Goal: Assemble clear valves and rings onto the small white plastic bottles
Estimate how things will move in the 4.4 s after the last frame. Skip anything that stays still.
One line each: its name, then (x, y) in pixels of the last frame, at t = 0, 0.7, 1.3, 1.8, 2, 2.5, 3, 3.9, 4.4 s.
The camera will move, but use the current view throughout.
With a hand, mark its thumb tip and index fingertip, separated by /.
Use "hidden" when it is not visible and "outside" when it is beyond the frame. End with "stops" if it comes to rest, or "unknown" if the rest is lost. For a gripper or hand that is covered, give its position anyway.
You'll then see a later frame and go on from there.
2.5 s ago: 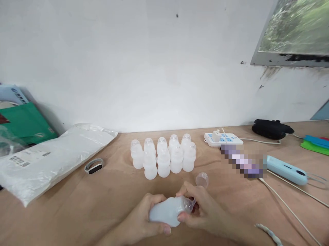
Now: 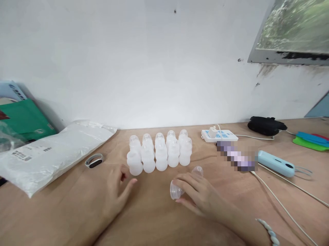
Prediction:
small white plastic bottle: (135, 146) (135, 146) (135, 146) (135, 146) (135, 146) (103, 141) (170, 187) (165, 202) (162, 211)
translucent screw ring: (175, 189) (167, 203) (198, 163) (184, 195) stops
translucent screw ring: (135, 143) (135, 143) (135, 143) (135, 143) (135, 143) (106, 134) (182, 186) (179, 198) (177, 205)
clear pointed silicone valve: (181, 189) (174, 203) (163, 189) (156, 197) stops
clear pointed silicone valve: hidden hidden hidden hidden hidden hidden (190, 185) (186, 196) (184, 203)
clear domed bottle cap: (134, 139) (134, 139) (134, 139) (134, 139) (134, 139) (109, 131) (192, 185) (198, 172) (198, 169)
left hand: (137, 175)/(129, 182) (173, 201)/(173, 208) (160, 190)/(158, 199) (140, 175)/(142, 174) (129, 144)/(126, 136) (112, 138)/(107, 125) (168, 185)/(172, 177) unknown
right hand: (178, 196)/(173, 187) (171, 212)/(166, 201) (195, 170)/(193, 161) (182, 185)/(180, 179) (183, 181)/(182, 179) (186, 179)/(184, 180) (183, 186)/(184, 183) (190, 167)/(194, 162) (169, 218)/(171, 205)

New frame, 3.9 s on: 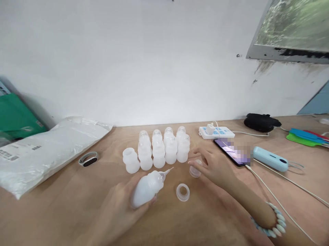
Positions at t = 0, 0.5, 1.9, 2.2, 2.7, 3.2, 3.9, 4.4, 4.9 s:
small white plastic bottle: (131, 161) (131, 161) (131, 161) (131, 161) (132, 150) (131, 147) stops
small white plastic bottle: (162, 200) (159, 210) (117, 170) (127, 171) (127, 163) stops
translucent screw ring: (176, 196) (174, 203) (180, 188) (181, 188) (179, 185) (174, 186) (162, 205) (166, 215) (180, 168)
clear pointed silicone valve: (183, 194) (181, 201) hidden hidden hidden (181, 186) (169, 205) (173, 210) (148, 180)
right hand: (187, 164)/(191, 159) (166, 217)/(168, 203) (189, 190)/(180, 186) (188, 191)/(180, 186) (184, 188)/(176, 183) (178, 192)/(174, 184) (169, 213)/(164, 206) (167, 235)/(161, 207) (184, 174)/(177, 164)

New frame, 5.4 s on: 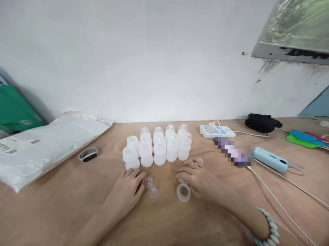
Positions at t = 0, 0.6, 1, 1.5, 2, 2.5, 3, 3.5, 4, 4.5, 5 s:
small white plastic bottle: (147, 154) (147, 154) (146, 163) (168, 189) (165, 213) (159, 203) (159, 203) (155, 212) (158, 212) (136, 171) (145, 156)
translucent screw ring: (146, 147) (146, 147) (151, 155) (181, 183) (182, 192) (171, 190) (171, 193) (171, 199) (173, 202) (182, 176) (182, 177)
clear pointed silicone valve: hidden hidden hidden (191, 180) (191, 186) (178, 184) (178, 188) (177, 195) (180, 196) (191, 175) (191, 175)
clear domed bottle cap: (145, 142) (145, 142) (154, 151) (193, 180) (194, 185) (205, 153) (199, 163) stops
left hand: (143, 180)/(143, 188) (146, 151)/(138, 136) (152, 160)/(153, 145) (164, 192)/(173, 179) (177, 221)/(177, 207) (159, 212)/(163, 188) (156, 207)/(164, 186) (167, 223)/(169, 205) (165, 227)/(170, 210) (141, 168)/(141, 153) (146, 159)/(142, 148)
right hand: (189, 179)/(180, 182) (185, 180)/(176, 182) (187, 180)/(178, 179) (184, 182)/(185, 178) (188, 190)/(183, 183) (198, 150)/(202, 152) (180, 183)/(178, 174) (173, 216)/(165, 194) (174, 219)/(166, 186) (184, 182)/(183, 170) (183, 183)/(182, 170)

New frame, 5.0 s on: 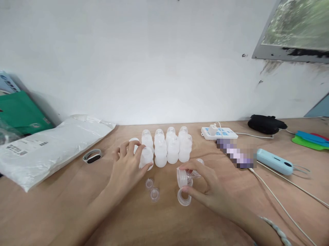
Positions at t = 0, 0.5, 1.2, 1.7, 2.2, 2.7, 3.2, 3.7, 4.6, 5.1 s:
small white plastic bottle: (147, 141) (147, 141) (147, 141) (147, 141) (147, 141) (147, 141) (147, 141) (148, 133) (157, 227) (168, 204)
translucent screw ring: (182, 178) (181, 179) (177, 187) (176, 196) (186, 170) (186, 185) stops
translucent screw ring: (147, 139) (147, 139) (147, 139) (147, 139) (147, 139) (147, 139) (147, 133) (149, 127) (184, 206) (176, 193)
clear pointed silicone valve: (191, 177) (190, 177) (184, 188) (185, 193) (166, 176) (162, 183) (166, 214) stops
clear pointed silicone valve: hidden hidden hidden hidden hidden hidden hidden hidden (193, 197) (185, 186)
clear domed bottle cap: (146, 133) (146, 133) (146, 133) (146, 133) (146, 133) (146, 133) (146, 133) (149, 122) (195, 195) (195, 171)
left hand: (148, 160)/(144, 150) (154, 160)/(149, 148) (181, 185)/(182, 195) (177, 195)/(173, 199) (162, 177)/(157, 182) (158, 176)/(159, 185) (148, 139)/(147, 134) (155, 131)/(155, 121) outside/(181, 225) (170, 217)/(171, 205)
right hand: (184, 184)/(182, 172) (182, 186)/(181, 173) (182, 197)/(177, 189) (176, 209)/(172, 189) (187, 178)/(182, 165) (189, 191)/(185, 191) (187, 178)/(181, 180) (189, 177)/(186, 181) (197, 200)/(191, 187) (202, 166)/(201, 166)

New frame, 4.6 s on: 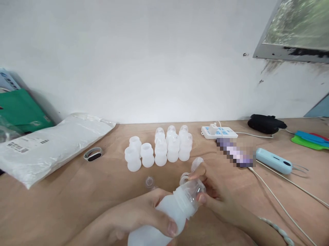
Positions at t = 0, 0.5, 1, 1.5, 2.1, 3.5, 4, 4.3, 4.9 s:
small white plastic bottle: (157, 223) (168, 202) (153, 201) (156, 204) (156, 212) (134, 190) (139, 174) (147, 173) (150, 169)
translucent screw ring: (184, 202) (176, 191) (160, 189) (165, 199) (166, 208) (178, 188) (176, 189) stops
clear pointed silicone valve: (155, 192) (155, 192) (155, 192) (155, 192) (155, 192) (155, 192) (155, 192) (160, 197) (160, 197)
clear pointed silicone valve: (150, 182) (150, 182) (150, 182) (150, 182) (150, 182) (150, 182) (150, 182) (159, 184) (160, 184)
clear pointed silicone valve: (193, 194) (184, 184) (165, 183) (174, 197) hidden (188, 186) (186, 186) stops
clear domed bottle cap: (195, 192) (194, 169) (208, 166) stops
left hand: (177, 243)/(180, 221) (170, 214)/(171, 202) (165, 205)/(161, 196) (149, 200)/(160, 190) (153, 208)/(166, 195) (140, 184)/(144, 173) (145, 176)/(145, 165) (149, 176)/(149, 166) (150, 188)/(157, 181)
right hand: (196, 197)/(190, 185) (202, 164)/(200, 164) (211, 165)/(207, 160) (170, 208)/(170, 193) (166, 218)/(162, 211) (187, 190)/(175, 193) (182, 192)/(173, 191) stops

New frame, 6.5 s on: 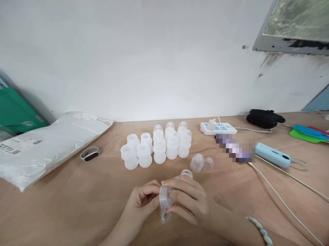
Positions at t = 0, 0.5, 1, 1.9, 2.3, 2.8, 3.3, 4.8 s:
small white plastic bottle: (159, 151) (159, 151) (159, 151) (159, 151) (159, 151) (158, 152) (171, 164) (154, 196)
translucent screw ring: (164, 197) (167, 198) (200, 177) (198, 187) stops
clear pointed silicone valve: (170, 198) (163, 198) (147, 183) (147, 184) (146, 184) (147, 184) (148, 198) hidden
clear domed bottle cap: (159, 139) (159, 139) (159, 139) (159, 139) (159, 139) (159, 138) (193, 157) (210, 162)
left hand: (167, 196)/(170, 203) (163, 195)/(157, 207) (144, 179)/(142, 187) (141, 179)/(140, 187) (140, 180)/(142, 184) (138, 179)/(142, 180) (143, 185)/(152, 188) (155, 205)/(155, 182)
right hand: (168, 208)/(166, 198) (178, 201)/(169, 189) (199, 180)/(200, 175) (207, 188)/(198, 180) (185, 162)/(185, 164) (158, 148)/(158, 141) (191, 157)/(190, 152) (179, 186)/(176, 168)

